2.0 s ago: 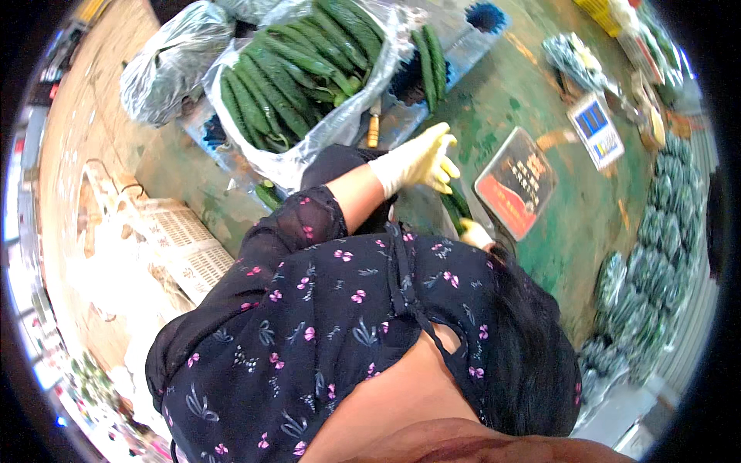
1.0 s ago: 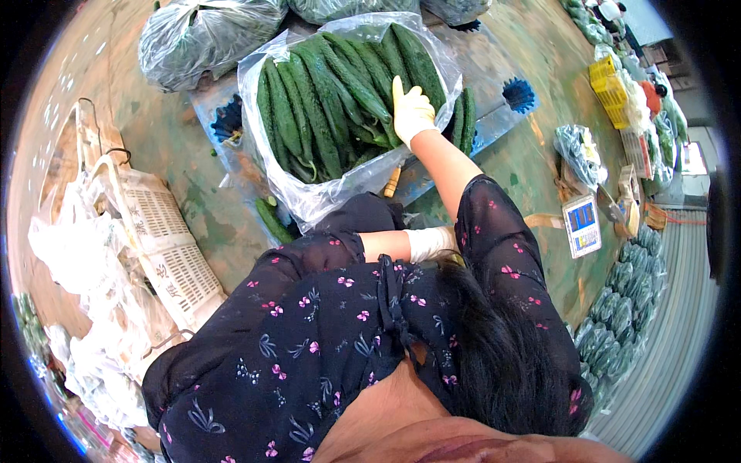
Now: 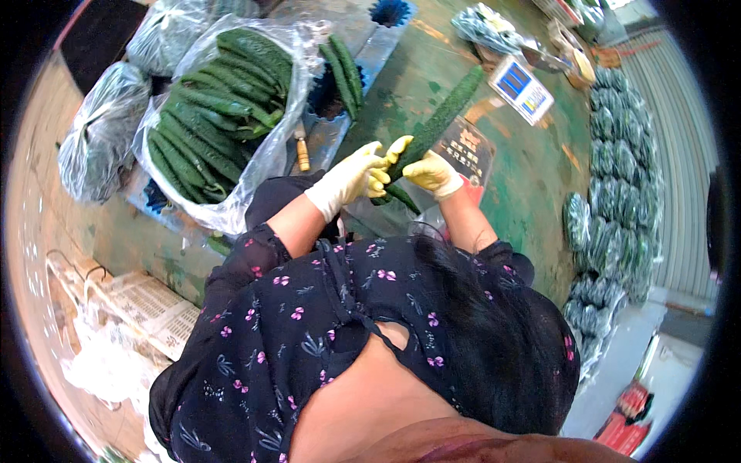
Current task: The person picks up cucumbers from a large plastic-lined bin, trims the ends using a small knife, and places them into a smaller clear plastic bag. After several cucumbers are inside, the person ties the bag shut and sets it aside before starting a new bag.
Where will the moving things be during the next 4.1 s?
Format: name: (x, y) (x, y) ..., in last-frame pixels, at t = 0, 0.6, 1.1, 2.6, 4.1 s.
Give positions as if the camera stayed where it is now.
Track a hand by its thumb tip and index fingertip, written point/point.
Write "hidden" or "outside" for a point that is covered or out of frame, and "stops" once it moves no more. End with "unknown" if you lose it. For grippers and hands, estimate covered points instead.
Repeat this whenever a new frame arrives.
small clear plastic bag: (396, 215) (378, 218) (391, 191) (386, 211) (375, 201)
green cucumber: (437, 125) (407, 204) hidden hidden hidden
green cucumber: hidden hidden (254, 62) (414, 99) (329, 116)
left hand: (387, 162)/(385, 149) (391, 162)/(386, 145) (405, 167)/(399, 151) (384, 157)/(380, 140) (336, 103)/(333, 106)
right hand: (410, 174)/(398, 151) (420, 213)/(408, 201) (267, 92)/(270, 79) (445, 162)/(410, 150) (320, 142)/(315, 137)

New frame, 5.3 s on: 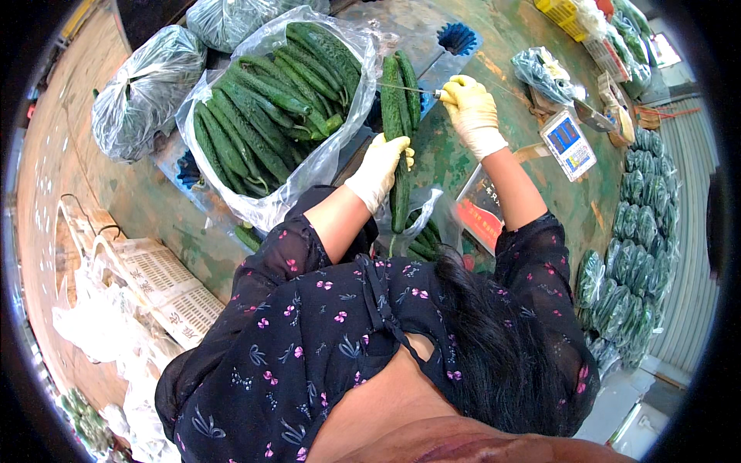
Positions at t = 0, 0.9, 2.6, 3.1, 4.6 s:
small wooden-handled knife: (426, 91) (413, 81) (352, 155) stops
small clear plastic bag: (421, 229) (421, 229) (421, 229) (420, 229) (393, 195)
green cucumber: (396, 139) (392, 135) (375, 126) (434, 80) (423, 76)
green cucumber: hidden hidden (253, 134) (253, 134) (259, 116)
left hand: (408, 140)/(404, 137) (404, 136)/(398, 131) (385, 116)/(380, 109) (410, 213)/(412, 183) (401, 232)/(410, 217)
right hand: (443, 96)/(446, 88) (431, 89)/(431, 83) (424, 162)/(407, 164) (437, 91)/(436, 97) (269, 150)/(288, 133)

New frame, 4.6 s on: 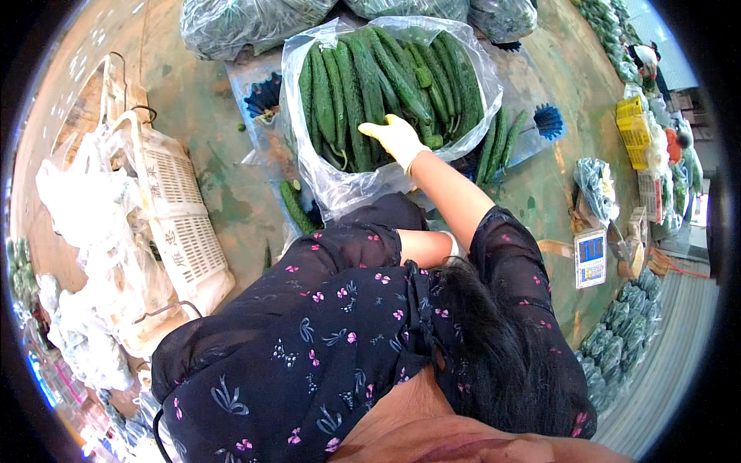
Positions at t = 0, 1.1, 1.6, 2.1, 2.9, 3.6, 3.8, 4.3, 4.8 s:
small clear plastic bag: (446, 229) hidden (462, 278) (461, 284) (460, 287) (463, 287) (469, 279) stops
green cucumber: (368, 93) (381, 81) (559, 180) (545, 232) (441, 265) hidden hidden hidden hidden
green cucumber with a pale blemish: hidden hidden hidden hidden hidden (339, 96) (339, 96) (346, 90) (416, 105)
left hand: (439, 265)/(449, 255) (466, 263)/(477, 258) (481, 241)/(484, 233) (488, 238)/(491, 233) (492, 216)/(490, 228) (508, 274)/(504, 269) (499, 270)/(496, 263) (458, 264)/(455, 257) (511, 244)/(507, 245)
right hand: (361, 130)/(380, 123) (392, 103)/(385, 104) (545, 217)/(525, 185) (522, 275)/(509, 245) (440, 303)/(441, 292) (441, 184)/(436, 163) (370, 156)/(376, 135) (352, 112)/(352, 115) (460, 153)/(429, 151)

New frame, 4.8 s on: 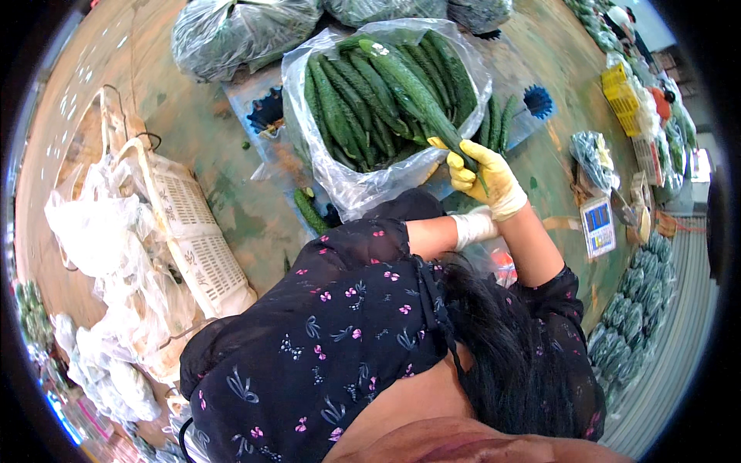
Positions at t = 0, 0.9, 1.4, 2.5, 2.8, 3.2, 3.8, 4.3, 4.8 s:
small wooden-handled knife: (432, 168) (432, 168) hidden hidden hidden (502, 153) (424, 139) (407, 145) (404, 142)
small clear plastic bag: (486, 257) (474, 247) stops
green cucumber with a pale blemish: (419, 102) (501, 146) (421, 135) (465, 147) (469, 147) (396, 165) (378, 195) stops
left hand: (522, 222)/(518, 225) (499, 167)/(508, 163) (433, 142)/(446, 137) (465, 158)/(464, 162) (466, 154)/(473, 161) (386, 167)/(396, 168) (365, 203)/(373, 199) stops
right hand: (466, 141)/(436, 143) (508, 205)/(491, 198) (502, 190)/(488, 180) (417, 185)/(412, 176) (420, 182)/(421, 175) (505, 180)/(503, 168) (446, 168)/(446, 149) (431, 157)/(433, 148) (427, 159)/(421, 139)

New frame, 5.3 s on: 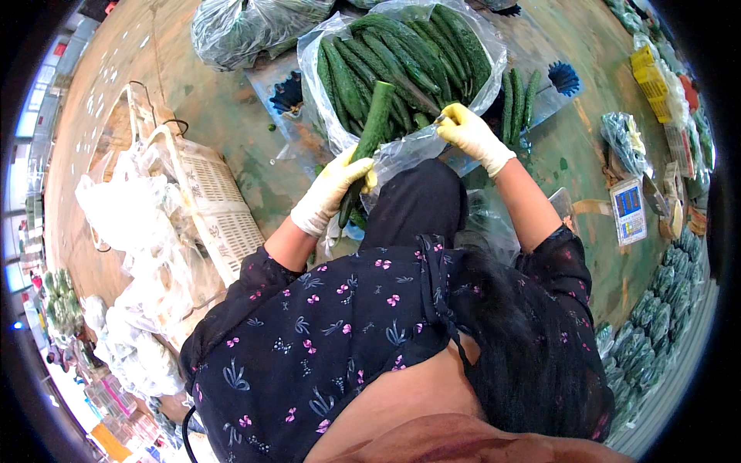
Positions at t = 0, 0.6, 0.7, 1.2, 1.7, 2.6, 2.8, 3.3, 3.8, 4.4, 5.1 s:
small wooden-handled knife: (426, 103) (520, 101) (557, 116) (514, 130) (494, 131) (491, 98) (485, 94) (523, 113) (529, 137) (421, 180) (415, 118)
green cucumber with a pale blemish: (367, 145) (480, 82) (531, 96) (504, 122) (498, 116) stops
green cucumber: hidden hidden hidden hidden hidden (340, 77) (350, 78) (367, 86) (433, 121) (390, 144) (364, 140)
left hand: (372, 160)/(379, 152) (401, 85)/(398, 80) (386, 93)/(370, 72) (333, 94)/(318, 74) (351, 84)/(324, 56) (348, 99)/(360, 87) (363, 122)/(364, 121) (391, 115)/(395, 104) (460, 158)/(458, 139) (396, 117)/(411, 127) (376, 156)/(374, 131)
right hand: (437, 127)/(441, 121) (489, 118)/(476, 116) (522, 123)/(514, 119) (493, 143)/(495, 149) (479, 140)/(485, 142) (469, 121)/(469, 106) (460, 121)/(461, 106) (491, 134)/(491, 118) (466, 175)/(470, 137) (402, 216)/(392, 190) (427, 139)/(438, 134)

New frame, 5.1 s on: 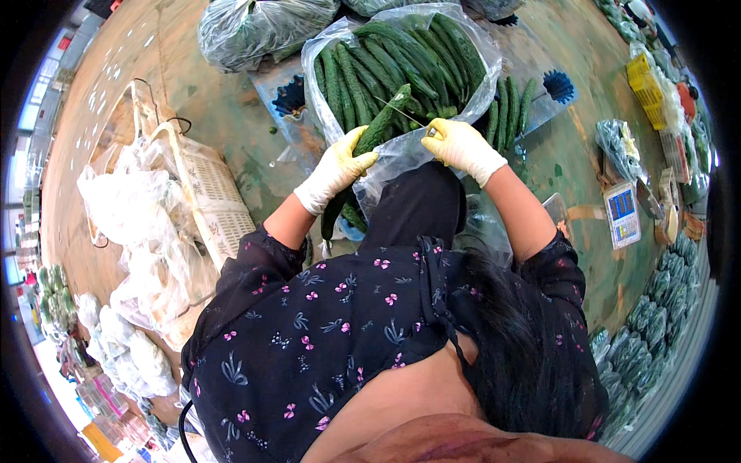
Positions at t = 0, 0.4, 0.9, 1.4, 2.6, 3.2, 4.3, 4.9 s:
small wooden-handled knife: (415, 120) (404, 118) (450, 121) (549, 149) hidden (455, 152) stops
green cucumber: (365, 141) (374, 147) (393, 101) (539, 122) hidden (509, 117) stops
green cucumber: hidden hidden hidden hidden hidden (389, 73) (405, 70) (414, 91)
left hand: (377, 157)/(375, 133) (373, 157)/(367, 132) (370, 59)/(385, 62) (499, 155)/(494, 131) (490, 128)/(483, 105) (369, 114)/(363, 93) (409, 57)/(414, 64) (427, 109)/(444, 97)
right hand: (426, 141)/(436, 137) (409, 136)/(417, 140) (432, 140)/(430, 118) (525, 153)/(532, 144) (479, 151)/(484, 147) (532, 186)/(527, 175) (508, 181)/(503, 168) (510, 180)/(504, 157)

